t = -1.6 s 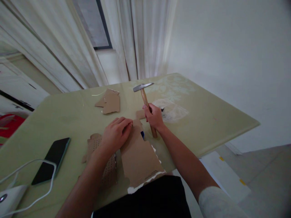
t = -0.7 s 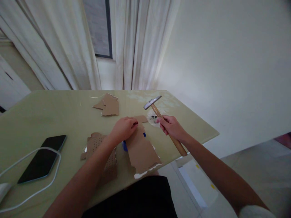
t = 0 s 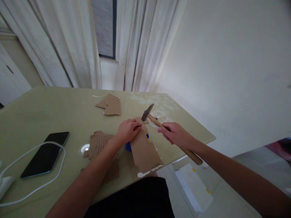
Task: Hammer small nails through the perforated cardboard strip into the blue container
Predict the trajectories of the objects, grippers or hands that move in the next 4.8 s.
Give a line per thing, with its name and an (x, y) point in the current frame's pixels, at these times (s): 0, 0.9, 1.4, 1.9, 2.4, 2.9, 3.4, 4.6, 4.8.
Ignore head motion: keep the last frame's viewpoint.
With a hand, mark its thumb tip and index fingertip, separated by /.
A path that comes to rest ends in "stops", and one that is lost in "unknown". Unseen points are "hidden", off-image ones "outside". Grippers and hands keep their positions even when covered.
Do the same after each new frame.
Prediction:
wooden-handled hammer: (166, 130) (166, 134) (165, 133) (164, 132) (164, 132) (160, 137) (160, 136) (149, 136) (150, 136)
left hand: (140, 127)/(140, 128) (139, 128)/(140, 129) (140, 128)/(140, 129) (140, 128)/(140, 129) (142, 131)/(140, 126) (144, 133)/(140, 123) (143, 132)/(140, 124) (137, 133)/(137, 130) (137, 133)/(137, 130)
right hand: (158, 128)/(165, 136) (157, 131)/(159, 138) (157, 131)/(163, 139) (157, 130)/(164, 139) (158, 130)/(163, 139) (155, 134)/(161, 142) (153, 135)/(159, 143) (145, 135)/(151, 142) (146, 135)/(151, 142)

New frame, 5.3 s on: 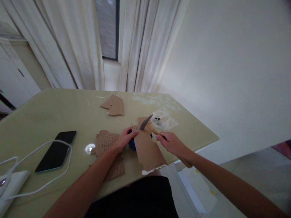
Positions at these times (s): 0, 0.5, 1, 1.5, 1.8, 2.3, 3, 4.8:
wooden-handled hammer: (161, 136) (161, 123) (152, 114) (150, 120) (152, 121) (153, 123) (159, 124) (159, 124)
long cardboard strip with holes at one end: (148, 150) (147, 150) (147, 151) (145, 150) (145, 153) (147, 153) (145, 153) (146, 139)
left hand: (140, 131)/(139, 130) (138, 129)/(138, 130) (134, 127)/(134, 133) (131, 126)/(131, 132) (129, 126)/(129, 133) (130, 126)/(130, 132) (131, 125)/(130, 133) (129, 123)/(129, 124)
right hand: (156, 135)/(160, 142) (157, 122)/(157, 128) (150, 116)/(150, 117) (147, 122)/(148, 123) (149, 124)/(151, 126) (150, 124)/(153, 128) (148, 118)/(149, 125) (142, 112)/(140, 119)

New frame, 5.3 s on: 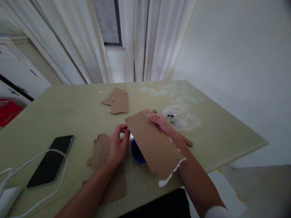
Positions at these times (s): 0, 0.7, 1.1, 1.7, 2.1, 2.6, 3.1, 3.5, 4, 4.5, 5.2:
small nail: hidden hidden hidden hidden (131, 126) (131, 129) (104, 125) stops
left hand: (129, 128)/(130, 128) (129, 129)/(130, 129) (128, 128)/(129, 129) (128, 128)/(128, 125) (129, 127)/(129, 127) (126, 131)/(128, 131) (104, 124)/(104, 125) (106, 124)/(104, 125) (127, 127)/(128, 125) (130, 131)/(132, 133) (126, 128)/(128, 124)

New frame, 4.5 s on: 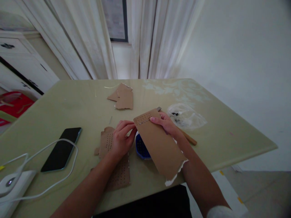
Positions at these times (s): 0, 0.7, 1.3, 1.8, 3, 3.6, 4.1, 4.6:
small nail: hidden hidden (139, 123) (103, 115) hidden (110, 120) stops
left hand: (135, 126)/(137, 128) (132, 124)/(133, 119) (137, 126)/(138, 127) (104, 112)/(104, 113) (111, 113)/(111, 112) (134, 126)/(136, 128) (133, 125)/(135, 124) (138, 126)/(139, 126)

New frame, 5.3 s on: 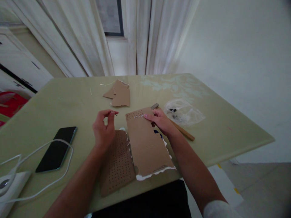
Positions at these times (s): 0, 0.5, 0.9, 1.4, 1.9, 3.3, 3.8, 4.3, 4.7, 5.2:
long cardboard strip with holes at one end: (147, 142) (148, 141) (148, 140) (150, 145) (152, 148) (155, 147) (153, 145) stops
small nail: (114, 113) (102, 118) (102, 118) (102, 119) (102, 119) (102, 119) (102, 119) hidden hidden hidden
small nail: hidden hidden hidden hidden hidden (129, 123) (99, 115) (102, 116) hidden hidden
left hand: (112, 113)/(113, 113) (102, 116)/(102, 117) (103, 112)/(103, 112) (129, 127)/(134, 124) (128, 129)/(132, 127) (124, 121)/(126, 120) (98, 116)/(97, 117) (100, 117)/(99, 118) (109, 114)/(110, 113) (131, 128)/(134, 127)
right hand: (143, 115)/(146, 120) (144, 114)/(147, 119) (144, 115)/(146, 118) (144, 118)/(142, 117) (141, 121)/(141, 121) (141, 119)/(142, 122) (143, 116)/(144, 120) (142, 116)/(143, 119) (143, 117)/(143, 118) (143, 120)/(141, 118)

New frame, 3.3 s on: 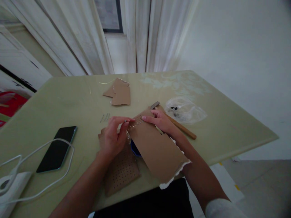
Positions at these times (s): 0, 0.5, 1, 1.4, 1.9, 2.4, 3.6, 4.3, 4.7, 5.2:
long cardboard strip with holes at one end: (157, 147) (155, 144) (155, 144) (154, 144) (153, 145) (151, 147) (155, 149) (148, 145) (149, 145) (151, 148)
small nail: (130, 122) (99, 114) (102, 115) hidden hidden hidden hidden hidden hidden hidden
small nail: hidden hidden hidden hidden hidden hidden (135, 122) (96, 114) (100, 115) hidden
left hand: (124, 120)/(127, 119) (98, 115)/(97, 116) (100, 116)/(99, 117) (109, 112)/(110, 111) (131, 127)/(135, 126) (132, 125)/(134, 126) (132, 124)/(134, 123) (97, 113)/(96, 115) (98, 114)/(99, 116) (132, 128)/(135, 126)

